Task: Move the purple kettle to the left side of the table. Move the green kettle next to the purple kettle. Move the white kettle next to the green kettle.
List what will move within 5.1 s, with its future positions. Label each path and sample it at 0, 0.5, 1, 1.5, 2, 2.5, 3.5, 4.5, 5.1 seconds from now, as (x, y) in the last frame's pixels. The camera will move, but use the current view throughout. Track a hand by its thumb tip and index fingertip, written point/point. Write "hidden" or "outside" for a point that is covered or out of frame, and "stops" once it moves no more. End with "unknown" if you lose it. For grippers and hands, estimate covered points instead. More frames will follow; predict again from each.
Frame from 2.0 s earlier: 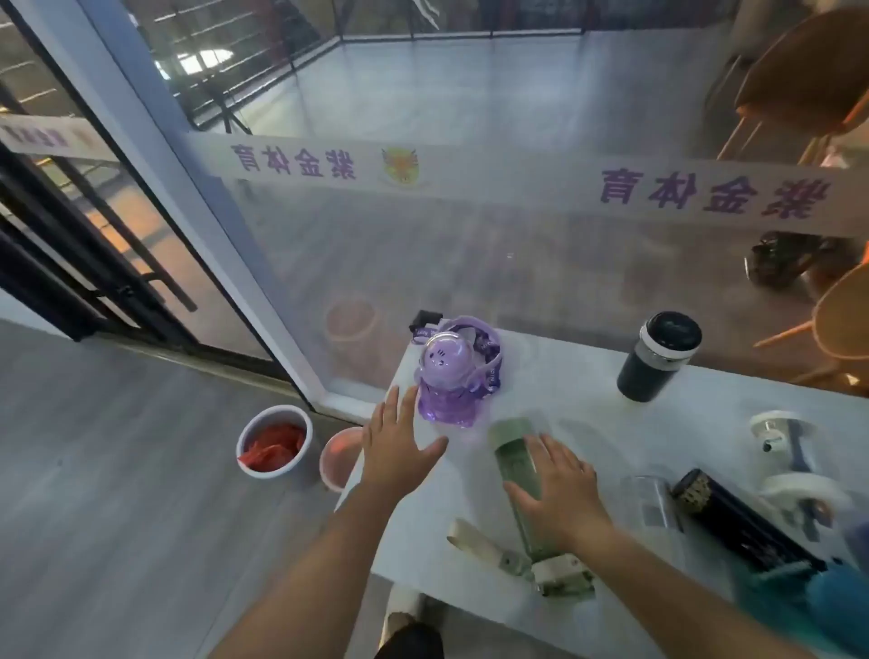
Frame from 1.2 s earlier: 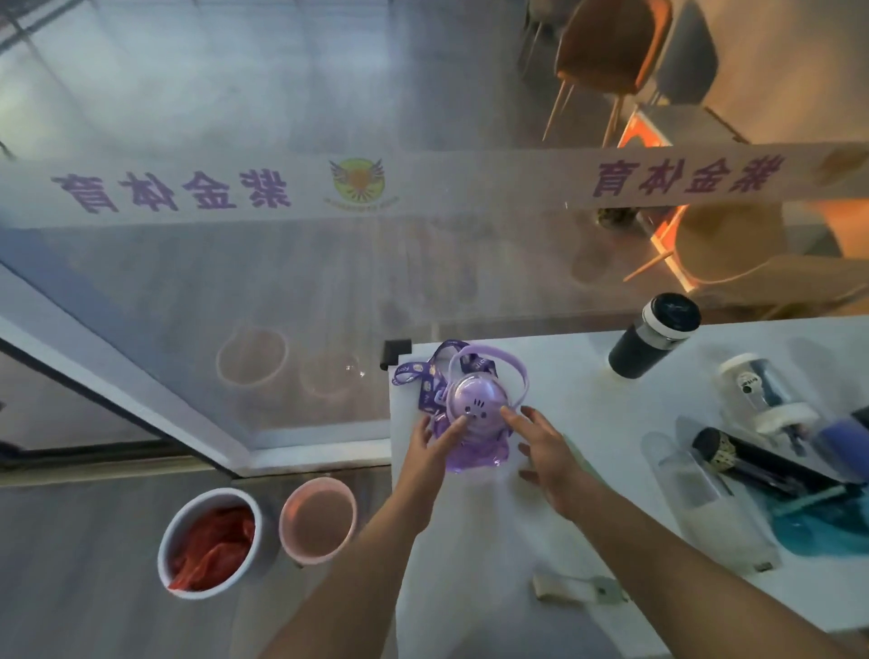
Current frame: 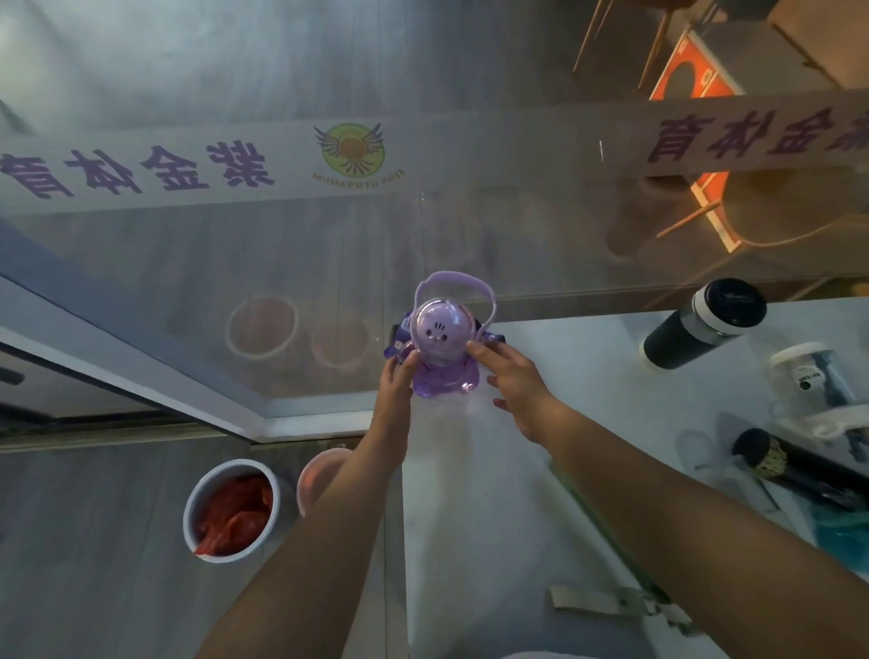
green flip-top bottle: (604, 539) (604, 539) (610, 505) (608, 499) (608, 481) (595, 495) stops
clear bottle with gray lid: (744, 492) (744, 492) (744, 492) (744, 492) (744, 492) (744, 492) (742, 504) (718, 527) (720, 535)
left hand: (422, 356)/(419, 353) (587, 544)/(579, 488) (688, 617)/(740, 585) (667, 629)/(733, 595) (691, 545)/(655, 448) (679, 555)/(630, 455) (759, 599)/(827, 579) (815, 602)/(737, 509) outside
right hand: (469, 344)/(472, 341) (683, 586)/(694, 552) outside/(790, 616) outside/(824, 621) (807, 651)/(800, 598) (797, 658)/(784, 602) outside outside/(824, 633) outside

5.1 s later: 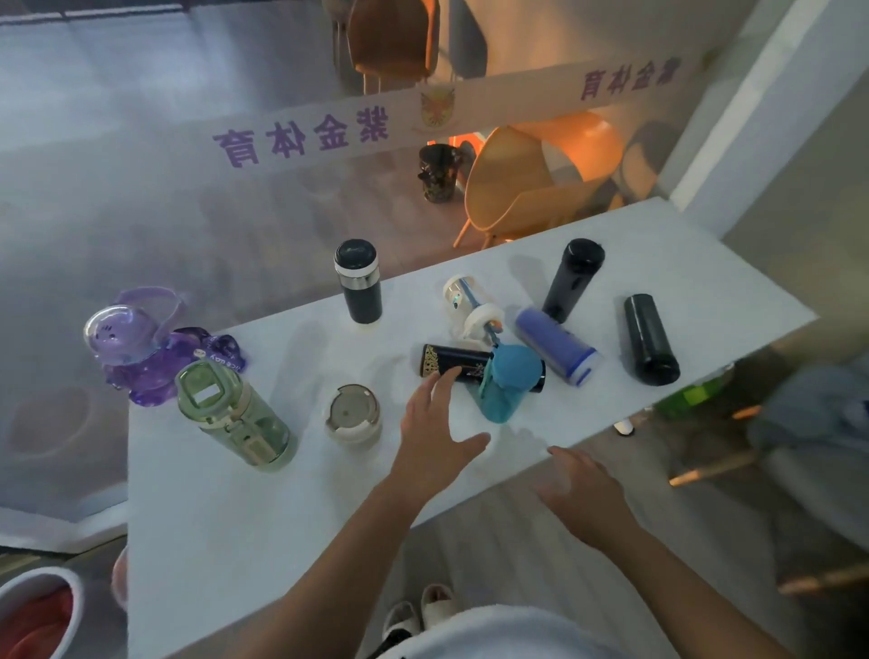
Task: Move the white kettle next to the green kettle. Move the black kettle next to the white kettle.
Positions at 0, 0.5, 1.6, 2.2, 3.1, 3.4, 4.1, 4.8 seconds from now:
teal bottle: (508, 380) (510, 380) (462, 411) (449, 423) (439, 427) stops
black thermos with gold pattern: (464, 364) (464, 364) (425, 342) (399, 342) stops
left hand: (489, 428)/(454, 365) (536, 407)/(492, 348) (505, 411)/(456, 382) (492, 421)/(439, 394) (501, 324)/(484, 312) (484, 317)/(481, 322) (471, 294)/(459, 299) (469, 313)/(457, 324)
right hand: (538, 484)/(551, 447) (556, 421)/(563, 378) (459, 335)/(432, 298) (410, 327)/(379, 291) (597, 371)/(586, 343) (600, 374)/(590, 343) (592, 369)/(575, 344) (589, 373)/(577, 340)

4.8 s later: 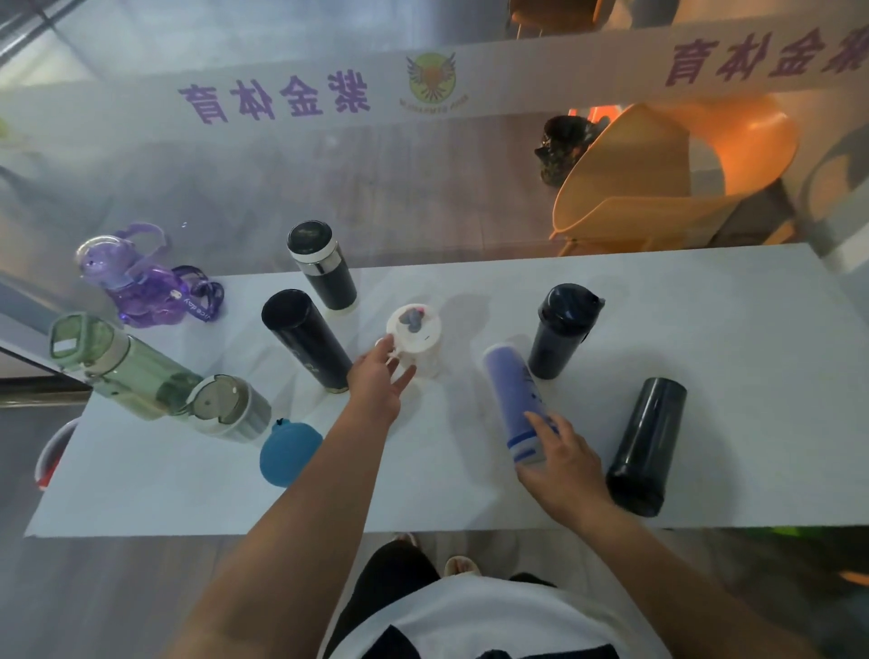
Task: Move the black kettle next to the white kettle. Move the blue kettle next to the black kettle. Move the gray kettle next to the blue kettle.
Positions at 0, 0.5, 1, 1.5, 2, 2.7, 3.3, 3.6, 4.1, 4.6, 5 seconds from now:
periwinkle bottle with blue-striped lid: (517, 402) (513, 402) (480, 407) (463, 413) stops
dark gray bottle with black lid: (648, 446) (648, 446) (648, 446) (648, 446) (648, 446) (664, 444) (701, 410) (682, 421) (664, 456) hidden hidden
left hand: (397, 338)/(393, 343) (445, 505)/(430, 452) (399, 568)/(400, 498) (412, 572)/(413, 500) (435, 565)/(431, 492) (527, 568)/(497, 495) (556, 539)/(525, 474) (548, 527)/(518, 465) (477, 562)/(464, 468) (16, 553)/outside (71, 435)/(47, 403)
right hand: (518, 459)/(531, 411) (505, 461)/(538, 410) (461, 434)/(467, 373) (439, 423)/(442, 370) (539, 424)/(562, 371) (665, 490)/(606, 470) (668, 426)/(687, 369) (649, 439)/(669, 378) (528, 408)/(538, 335) (77, 495)/(65, 412) (68, 383)/(43, 317)

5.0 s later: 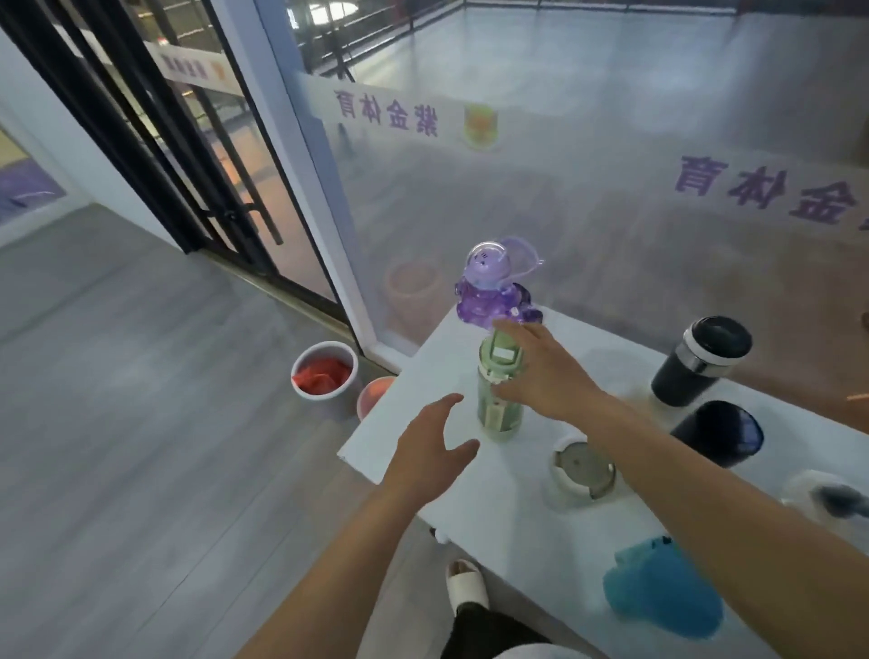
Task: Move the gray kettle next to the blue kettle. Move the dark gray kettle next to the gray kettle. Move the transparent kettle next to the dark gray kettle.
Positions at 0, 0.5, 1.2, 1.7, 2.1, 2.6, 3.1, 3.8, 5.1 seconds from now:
green flip-top bottle: (500, 383) (539, 339) (571, 293) stops
black thermos with gold pattern: (713, 438) (713, 438) (713, 438) (713, 438) (713, 438) (713, 438) (713, 438) (713, 438) (711, 377)
black tumbler with silver band: (701, 361) (701, 361) (701, 361) (701, 361) (701, 361) (701, 361) (685, 356) (625, 329) (630, 326)
left hand: (479, 437)/(460, 392) (497, 402)/(491, 361) (444, 415)/(453, 380) (442, 418)/(455, 383) (473, 420)/(486, 380) (494, 463)/(512, 417) (495, 478)/(499, 430) (480, 482)/(484, 432) (502, 484)/(513, 436)
right hand: (491, 388)/(495, 320) (529, 330)/(547, 275) (565, 283)/(576, 236) (568, 283)/(577, 234) (587, 290)/(629, 255) (669, 367)/(708, 323) (688, 351)/(692, 311) (623, 326)/(624, 283) (717, 367)/(740, 318)

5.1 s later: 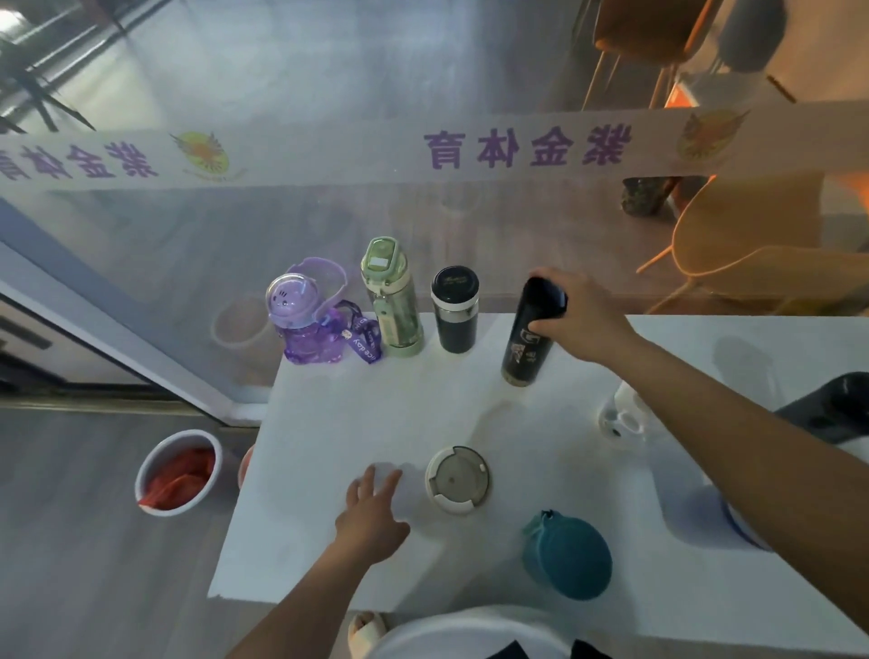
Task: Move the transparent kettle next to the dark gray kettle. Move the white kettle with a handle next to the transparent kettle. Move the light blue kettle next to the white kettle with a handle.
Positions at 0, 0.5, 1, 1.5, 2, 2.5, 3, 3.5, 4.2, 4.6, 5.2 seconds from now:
clear bottle with gray lid: (458, 478) (458, 478) (458, 478) (453, 477) (480, 447) (592, 331) (586, 321) (588, 323) (588, 322) stops
black thermos with gold pattern: (534, 330) (519, 308) stops
left hand: (403, 522)/(396, 464) (402, 530)/(396, 470) (408, 530)/(396, 469) (403, 528)/(397, 469) (415, 524)/(420, 465) (454, 506)/(449, 450) (477, 504)/(458, 453) (479, 505)/(461, 454) (493, 505)/(482, 449) (502, 498)/(487, 446) (519, 505)/(495, 449)
right hand: (531, 329)/(531, 276) (519, 296)/(514, 252) (506, 307)/(522, 252) (441, 519)/(435, 449) (459, 470)/(481, 405) (589, 342)/(595, 286) (592, 330)/(579, 282) (592, 334)/(582, 285) (599, 337)/(581, 287) (646, 349)/(641, 314) (657, 438)/(629, 375)

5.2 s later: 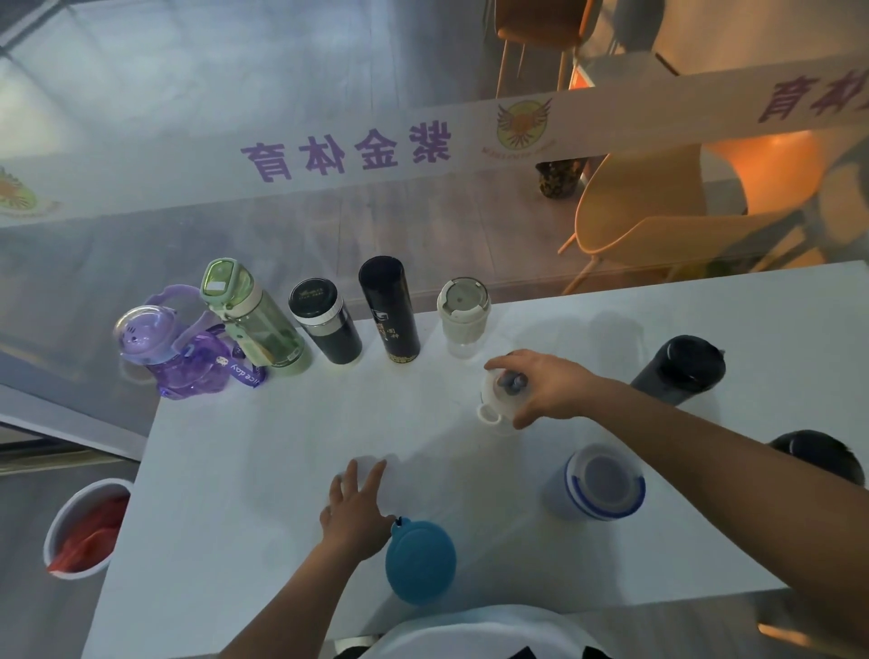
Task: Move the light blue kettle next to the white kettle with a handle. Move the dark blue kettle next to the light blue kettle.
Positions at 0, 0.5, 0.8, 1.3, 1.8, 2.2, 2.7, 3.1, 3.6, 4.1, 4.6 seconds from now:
white sippy cup with handle: (505, 393) (540, 324) (535, 311) stops
periwinkle bottle with blue-striped lid: (596, 484) (596, 484) (596, 484) (596, 484) (596, 484) (590, 474) (592, 422) (635, 304) (631, 299) (649, 297) (676, 316)
left hand: (405, 510)/(382, 457) (399, 509)/(384, 455) (399, 512)/(382, 458) (394, 512)/(382, 458) (392, 510)/(382, 457) (403, 489)/(394, 438) (463, 452)/(462, 407) (510, 437)/(495, 396) (545, 482)/(516, 435) (559, 469)/(528, 422) (418, 491)/(399, 447)
right hand: (512, 425)/(488, 366) (540, 346)/(542, 293) (533, 325)/(540, 277) (527, 328)/(538, 282) (524, 316)/(554, 263) (559, 499)/(572, 430) (589, 435)/(598, 363) (630, 307)/(635, 267) (630, 301)/(614, 257) (624, 298)/(618, 243) (486, 504)/(457, 438)

